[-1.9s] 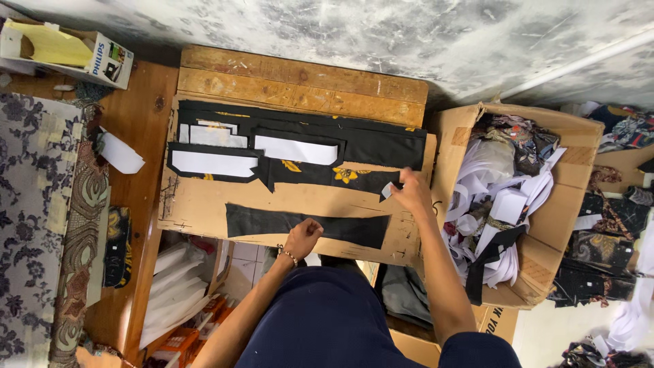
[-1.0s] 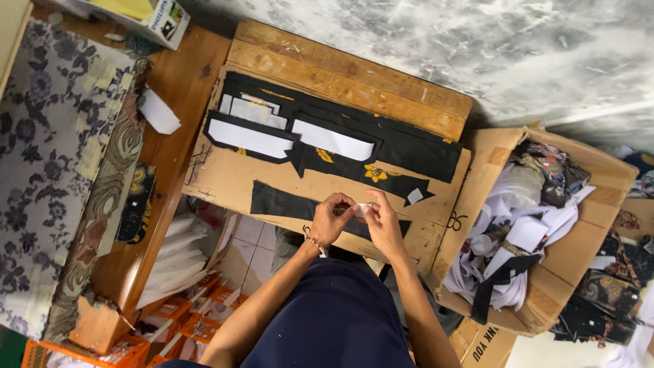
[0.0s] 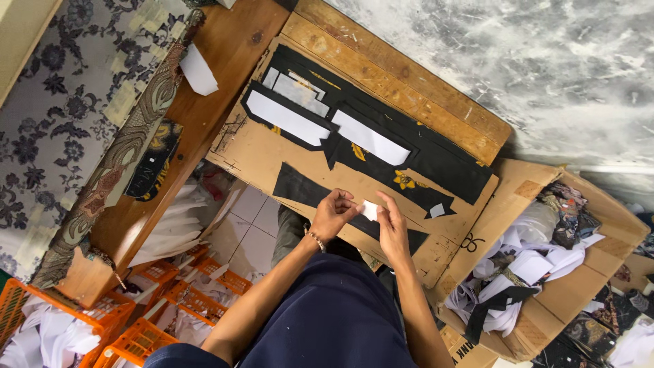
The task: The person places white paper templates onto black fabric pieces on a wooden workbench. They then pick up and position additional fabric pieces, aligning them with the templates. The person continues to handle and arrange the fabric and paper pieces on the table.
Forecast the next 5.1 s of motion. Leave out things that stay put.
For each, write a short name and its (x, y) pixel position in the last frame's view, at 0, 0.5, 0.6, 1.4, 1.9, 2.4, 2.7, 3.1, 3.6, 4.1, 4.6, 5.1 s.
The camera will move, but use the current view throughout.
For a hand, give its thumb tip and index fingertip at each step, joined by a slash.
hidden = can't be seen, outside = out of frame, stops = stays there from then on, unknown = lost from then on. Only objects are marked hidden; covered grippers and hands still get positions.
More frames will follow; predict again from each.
small white paper square: (368, 210) (359, 200) (350, 194) (331, 155) (327, 151) (327, 154) (326, 154) (326, 154) (328, 155) (329, 152) (322, 149) (322, 149)
small white paper square: (372, 212) (372, 204) (375, 205) hidden hidden hidden hidden hidden hidden hidden (380, 216) (360, 195)
left hand: (359, 209)/(352, 199) (347, 198)/(341, 193) (340, 194)/(334, 189) (328, 152)/(328, 152) (321, 147)/(325, 146) (321, 149)/(323, 145) (319, 148)/(321, 142) (320, 150)/(319, 142) (323, 152)/(320, 143) (326, 151)/(324, 137) (366, 193)/(358, 185) (356, 199)/(354, 194)
right hand: (378, 208)/(376, 193) (379, 201)/(376, 187) (383, 203)/(378, 191) (367, 210)/(360, 212) (376, 215)/(370, 216) (382, 220)/(375, 220) (384, 223)/(377, 223) (381, 223)/(375, 223) (379, 224)/(372, 224) (380, 225)/(374, 224) (387, 214)/(385, 204) (363, 196)/(364, 182)

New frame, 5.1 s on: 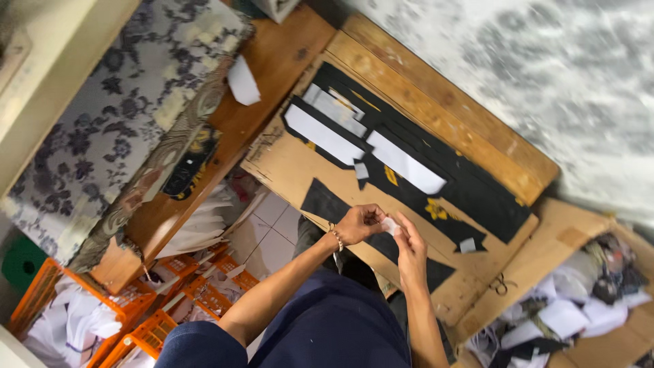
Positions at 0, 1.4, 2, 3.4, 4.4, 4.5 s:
long plain black fabric strip: (378, 239) (349, 225) (371, 232) (396, 248) (398, 211) (397, 211)
left hand: (385, 227)/(383, 221) (300, 134)/(298, 118) (325, 201)/(323, 191) (341, 217)/(338, 206) (335, 165)/(329, 161) (335, 165)/(330, 161)
right hand: (395, 229)/(396, 213) (381, 244)/(398, 239) (371, 230)/(384, 219) (472, 290)/(482, 284) (461, 257)/(462, 259) (460, 256)/(462, 258)

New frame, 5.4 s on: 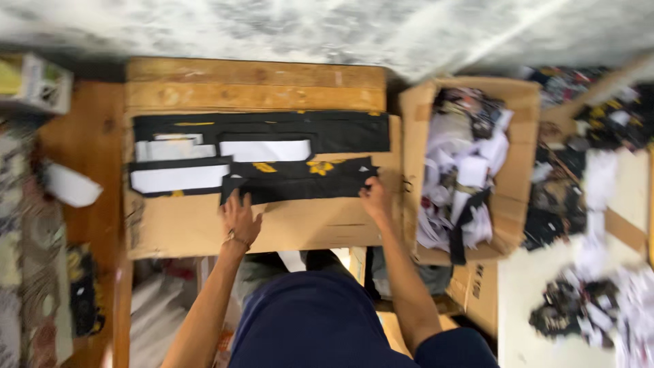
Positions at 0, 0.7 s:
long plain black fabric strip: (298, 187) (290, 175)
left hand: (261, 215)/(247, 194) (275, 261)/(281, 239)
right hand: (363, 189)/(367, 185) (356, 308)/(359, 309)

